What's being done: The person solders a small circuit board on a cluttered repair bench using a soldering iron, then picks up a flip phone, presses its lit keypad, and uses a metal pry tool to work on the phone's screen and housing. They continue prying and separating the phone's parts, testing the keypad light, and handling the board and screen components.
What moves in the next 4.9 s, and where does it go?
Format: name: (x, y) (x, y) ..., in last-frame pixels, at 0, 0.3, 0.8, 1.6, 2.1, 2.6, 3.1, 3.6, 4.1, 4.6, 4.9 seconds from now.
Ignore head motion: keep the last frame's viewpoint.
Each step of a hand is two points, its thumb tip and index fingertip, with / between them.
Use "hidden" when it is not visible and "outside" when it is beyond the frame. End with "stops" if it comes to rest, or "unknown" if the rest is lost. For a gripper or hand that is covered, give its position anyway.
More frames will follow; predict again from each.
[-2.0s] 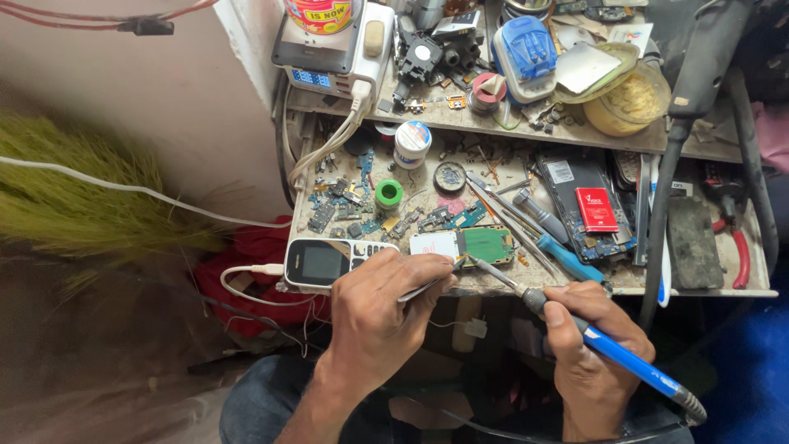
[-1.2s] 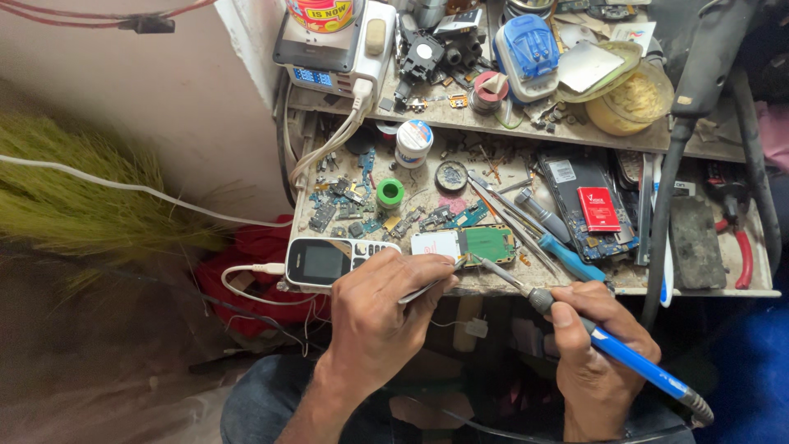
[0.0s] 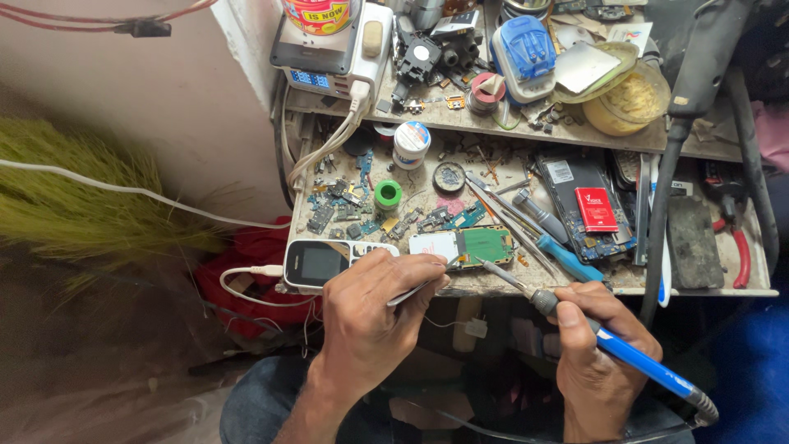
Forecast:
blue soldering iron: (603, 338) (573, 327) (595, 306) (588, 297) (594, 293) (595, 291) (594, 291) (604, 293) (597, 331) (589, 366) (628, 368)
metal tweezers: (413, 290) (398, 290) (429, 277) (410, 264) (407, 256) (407, 257) (415, 257) stops
left hand: (438, 278)/(431, 270) (429, 274)/(420, 268) (455, 269)/(452, 263) (437, 256)/(430, 249) (431, 249)/(425, 239) (435, 249)/(427, 242) (441, 253)/(434, 246) stops
right hand: (560, 308)/(559, 300) (540, 298)/(537, 292) (556, 280)/(554, 267) (546, 271)/(545, 258) (556, 265)/(557, 251) (556, 263)/(554, 251) (552, 265)/(553, 251) (568, 265)/(566, 254) (561, 296)/(561, 282) (571, 343)/(579, 322) (609, 335)/(612, 317)

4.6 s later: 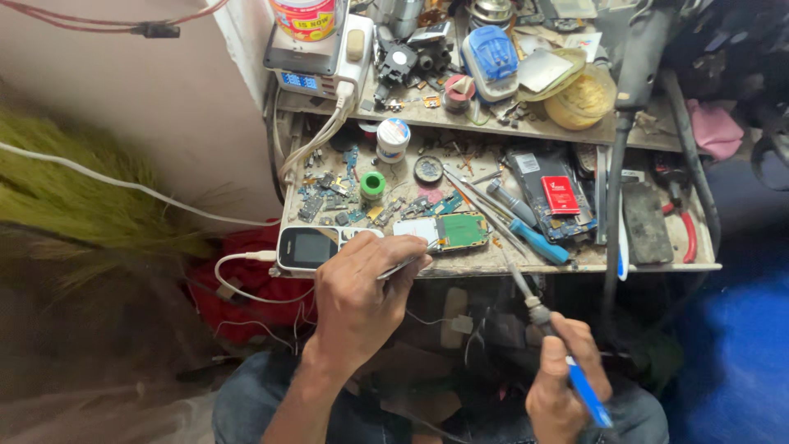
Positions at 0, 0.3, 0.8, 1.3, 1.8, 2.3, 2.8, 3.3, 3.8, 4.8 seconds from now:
blue soldering iron: (567, 360) (601, 359) (567, 312) (570, 312) (566, 311) (564, 311) (565, 311) (598, 315) (686, 399) (262, 416)
metal tweezers: (399, 265) (400, 266) (406, 270) (407, 273) (404, 273) (404, 273) (403, 273) (410, 253) hidden hidden
left hand: (425, 259)/(418, 251) (425, 258)/(419, 251) (430, 260)/(424, 250) (431, 262)/(426, 252) (429, 261)/(423, 252) (429, 263)/(422, 251) (428, 262)/(421, 252) (429, 250)/(421, 229) (488, 199)/(482, 200) outside/(310, 379)
right hand: (549, 340)/(556, 320) (583, 330)/(585, 314) (536, 282)/(535, 273) (538, 280)/(535, 282) (535, 280)/(534, 279) (532, 280)/(530, 278) (534, 280)/(532, 279) (573, 289)/(569, 276) (666, 379)/(661, 364) (303, 421)/(276, 381)

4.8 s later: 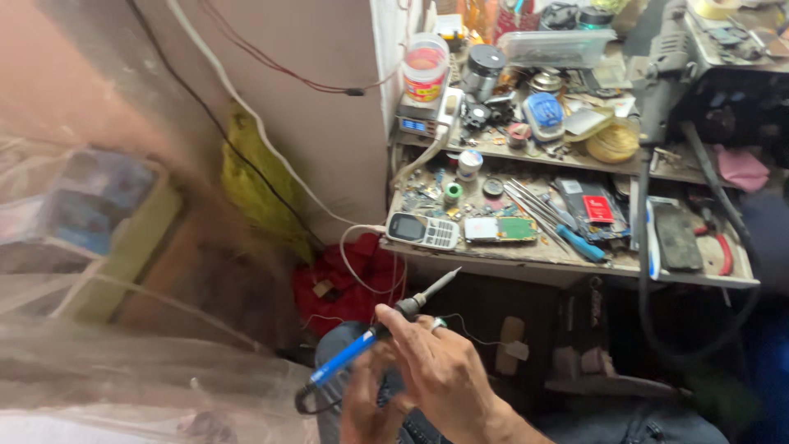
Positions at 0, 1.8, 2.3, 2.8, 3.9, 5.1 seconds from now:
red phone battery: (597, 208) (597, 208) (597, 208) (597, 208) (594, 205) (653, 276)

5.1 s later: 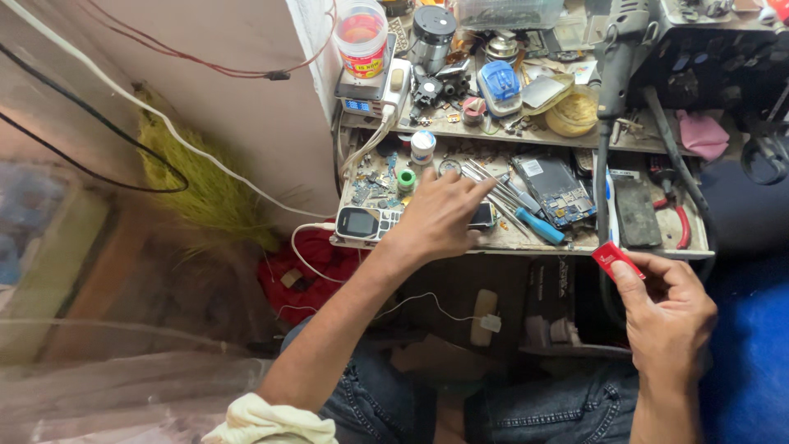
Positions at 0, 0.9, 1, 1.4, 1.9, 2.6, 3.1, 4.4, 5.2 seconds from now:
metal tweezers: hidden hidden hidden hidden hidden hidden hidden (550, 202) (555, 258)
opened phone with green circuit board and loose screen: (476, 217) (471, 231) (469, 244) (474, 268) (472, 274) (484, 264) (474, 252) (477, 231) (474, 229)
red phone battery: (618, 263) (556, 276) (546, 287) (491, 273) (470, 282) hidden hidden hidden hidden
left hand: (471, 235)/(490, 178) (451, 207)/(492, 215) (448, 220)/(488, 224) (451, 242)/(487, 254) (449, 247)/(480, 258) (484, 281)/(464, 238) (477, 269)/(476, 265) (480, 247)/(481, 246) (478, 247)/(478, 241)
right hand: (616, 265)/(628, 256) (566, 306)/(567, 266) (556, 312)/(557, 269) (509, 280)/(517, 261) (484, 289)/(485, 260) (494, 293)/(488, 270) (511, 225)/(517, 212) (536, 223)/(549, 194) (523, 249)/(531, 249)

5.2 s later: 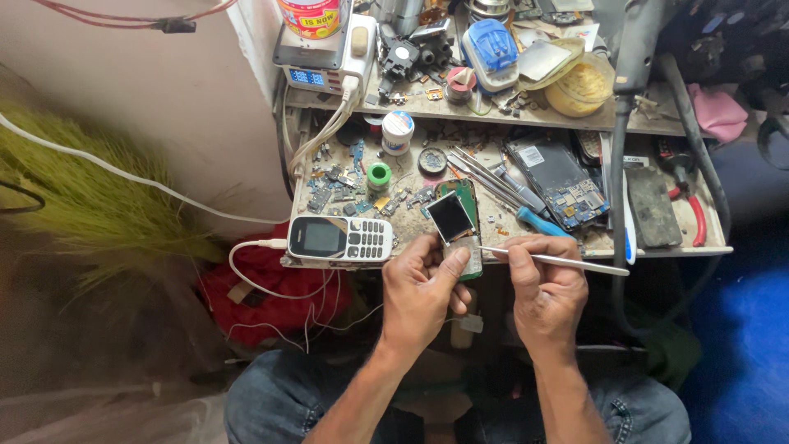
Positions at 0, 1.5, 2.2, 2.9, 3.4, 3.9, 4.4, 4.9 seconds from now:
metal tweezers: (555, 260) (549, 256) (550, 254) (558, 250) (520, 243) (504, 227) (520, 215) (519, 217)
right hand: (517, 251)/(526, 250) (508, 248)/(517, 245) (508, 246)/(519, 243) (522, 242)/(527, 243) (488, 220)/(485, 204) (477, 242)/(471, 205) (472, 238)/(490, 192) (472, 238)/(489, 193)

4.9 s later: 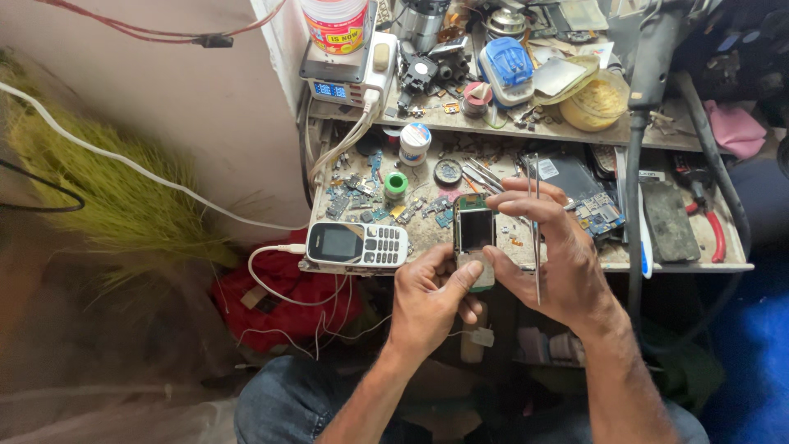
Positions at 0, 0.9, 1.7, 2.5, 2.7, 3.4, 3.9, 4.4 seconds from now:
metal tweezers: (535, 229) (571, 244) (568, 250) (563, 251) (547, 254) (549, 246) (600, 194) (637, 153)
opened phone with green circuit board and loose screen: (475, 242) (476, 244) (476, 246) (477, 247) (478, 248) (479, 247) (492, 218) (502, 176)
left hand: (476, 264)/(479, 259) (477, 267)/(482, 255) (477, 268)/(481, 259) (478, 271)/(482, 261) (479, 272)/(482, 261) (481, 267)/(483, 259) (491, 240)/(494, 240) (501, 195)/(504, 202)
right hand: (487, 249)/(506, 205) (524, 244)/(554, 214) (527, 245)/(548, 223) (520, 241)/(538, 227) (501, 250)/(521, 230) (501, 242)/(520, 218) (533, 192)/(568, 168) (552, 137)/(591, 113)

